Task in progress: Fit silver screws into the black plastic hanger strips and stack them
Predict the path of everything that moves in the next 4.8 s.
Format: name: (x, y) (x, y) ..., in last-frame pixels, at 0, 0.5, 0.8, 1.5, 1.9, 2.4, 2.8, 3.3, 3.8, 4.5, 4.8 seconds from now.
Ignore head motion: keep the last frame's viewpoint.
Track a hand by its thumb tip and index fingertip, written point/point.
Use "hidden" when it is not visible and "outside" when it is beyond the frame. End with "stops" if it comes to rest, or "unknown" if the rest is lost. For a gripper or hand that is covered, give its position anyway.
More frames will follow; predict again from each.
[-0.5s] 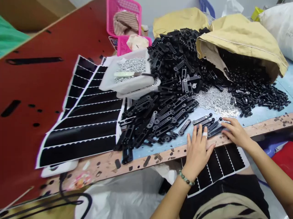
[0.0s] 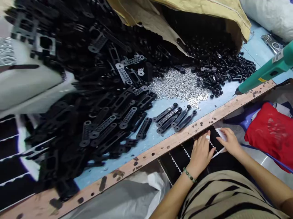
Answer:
small black sticker: hidden hidden hidden (222, 137) (220, 141) (210, 136) (158, 123) (159, 125) (161, 124) (152, 120) (155, 121)
left hand: (214, 148)/(211, 132) (215, 156)/(220, 145) (217, 150)/(219, 138) (216, 147)/(219, 135) (216, 147)/(219, 134) (206, 143)/(213, 142) (149, 144)/(154, 132) (156, 142)/(159, 132) (156, 138)/(160, 128) (146, 140)/(149, 127) (152, 139)/(153, 127)
right hand: (218, 138)/(219, 131) (230, 138)/(228, 133) (221, 142)/(222, 135) (219, 141)/(222, 136) (225, 140)/(225, 140) (216, 138)/(214, 129) (164, 117)/(169, 118) (160, 119)/(166, 119) (165, 120)/(168, 120) (157, 115)/(158, 117) (159, 115)/(160, 118)

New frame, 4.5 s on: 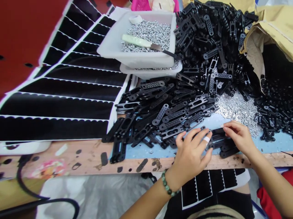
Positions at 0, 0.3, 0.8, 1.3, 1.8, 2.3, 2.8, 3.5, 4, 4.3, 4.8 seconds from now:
small black sticker: (218, 131) (217, 131) (204, 117) (182, 94) (178, 75) hidden hidden hidden hidden hidden hidden
bunch of black hanger strips: (222, 143) (222, 143) (222, 143) (222, 143) (222, 143) (227, 140) (223, 142) (185, 180) hidden hidden hidden
black plastic hanger strip: (198, 132) (198, 132) (198, 132) (198, 132) (198, 132) (198, 132) (198, 132) (198, 132) (202, 137) (210, 136) (227, 131)
left hand: (208, 147)/(213, 135) (210, 148)/(215, 137) (211, 149)/(215, 137) (147, 111)/(137, 86) (176, 86)/(182, 79) (229, 164)/(223, 132) (225, 155)/(226, 134) (184, 198)/(178, 170) (177, 181)/(176, 164) (213, 140)/(215, 134) (232, 134)/(230, 135)
right hand: (224, 129)/(221, 130) (223, 128)/(219, 130) (220, 133)/(220, 122) (189, 97)/(190, 99) (185, 79)/(182, 79) (244, 148)/(246, 135) (229, 151)/(225, 138) (253, 148)/(249, 142) (206, 135)/(200, 134) (250, 117)/(246, 113) (255, 115)/(252, 113)

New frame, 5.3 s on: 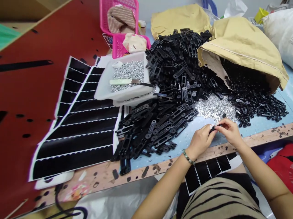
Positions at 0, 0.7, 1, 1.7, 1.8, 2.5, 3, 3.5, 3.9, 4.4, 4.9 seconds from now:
black plastic hanger strip: (212, 130) (210, 133) (209, 133) (208, 131) (208, 131) stops
left hand: (215, 132)/(214, 133) (210, 134)/(211, 133) (209, 134)/(211, 132) (208, 132)/(210, 131) (208, 131)/(210, 131) (209, 131)/(211, 131) (206, 132)/(209, 130) (206, 133)/(208, 133) (207, 131)/(209, 132) (208, 132)/(209, 133) (206, 134)/(208, 133)
right hand: (216, 127)/(217, 127) (218, 136)/(214, 134) (216, 137)/(213, 135) (214, 137)/(212, 137) (213, 137)/(212, 136) (213, 137)/(212, 137) (213, 137)/(211, 136) (212, 137)/(210, 138) (213, 138)/(211, 138) (210, 139)/(210, 139) (212, 138)/(211, 134)

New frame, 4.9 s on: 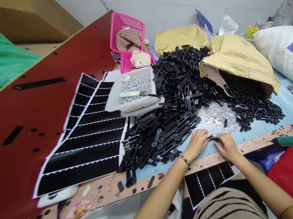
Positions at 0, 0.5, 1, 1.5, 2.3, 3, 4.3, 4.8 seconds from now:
black sticker sheet: (208, 181) (219, 184) (229, 160) (223, 183) (216, 183) (214, 181) stops
black plastic hanger strip: (212, 138) (213, 139) (212, 134) (214, 136) (212, 136) (208, 135) (204, 146) (204, 146)
black plastic hanger strip: hidden hidden hidden hidden hidden hidden (192, 132) (204, 127)
left hand: (209, 139)/(212, 138) (212, 137)/(213, 135) (210, 134)/(211, 129) (212, 134)/(211, 129) (210, 134)/(210, 131) (208, 134)/(211, 131) (195, 132)/(195, 125) (207, 129)/(207, 130)
right hand: (216, 142)/(215, 139) (226, 186)/(217, 187) (236, 168)/(231, 158) (231, 202)/(226, 198) (218, 216)/(212, 206) (219, 134)/(216, 131) (202, 132)/(200, 129) (219, 121)/(215, 119)

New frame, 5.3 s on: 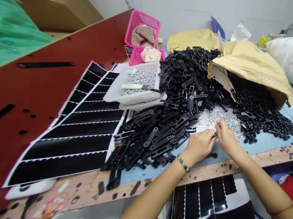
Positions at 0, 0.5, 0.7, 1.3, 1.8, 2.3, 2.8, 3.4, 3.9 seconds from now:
black plastic hanger strip: (214, 135) (208, 131) (215, 135) (212, 139) (210, 142) (205, 151) stops
black plastic hanger strip: hidden hidden hidden hidden hidden (207, 118) (204, 120) (205, 121) (211, 124)
left hand: (215, 138)/(213, 139) (211, 133)/(211, 133) (214, 137)/(215, 136) (213, 138)/(215, 138) (209, 142)/(212, 143) (196, 134)/(198, 129) (205, 125)/(203, 127) (210, 124)/(209, 126) (214, 126)/(214, 126)
right hand: (219, 127)/(216, 125) (218, 138)/(220, 138) (222, 139)/(220, 137) (220, 141)/(217, 142) (217, 141)/(215, 140) (207, 122)/(206, 120) (234, 113)/(231, 110) (239, 107)/(237, 106) (221, 125)/(218, 126)

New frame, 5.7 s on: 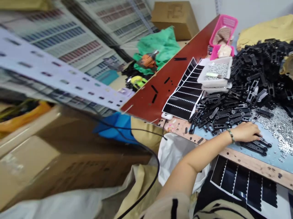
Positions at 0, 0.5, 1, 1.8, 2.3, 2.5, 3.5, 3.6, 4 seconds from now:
black plastic hanger strip: (262, 141) (260, 139) (259, 131) (259, 131) (259, 131) (259, 131) hidden hidden hidden
black plastic hanger strip: hidden hidden hidden (265, 113) (270, 117) (273, 118) (265, 134) (265, 133) (259, 132)
left hand: (259, 140)/(260, 138) (259, 139)/(258, 137) (270, 107)/(275, 104) (272, 116)/(269, 117) (273, 122)/(269, 122) (279, 123)/(268, 123) (268, 134)/(271, 136) (267, 133)/(269, 136) (258, 133)/(260, 136)

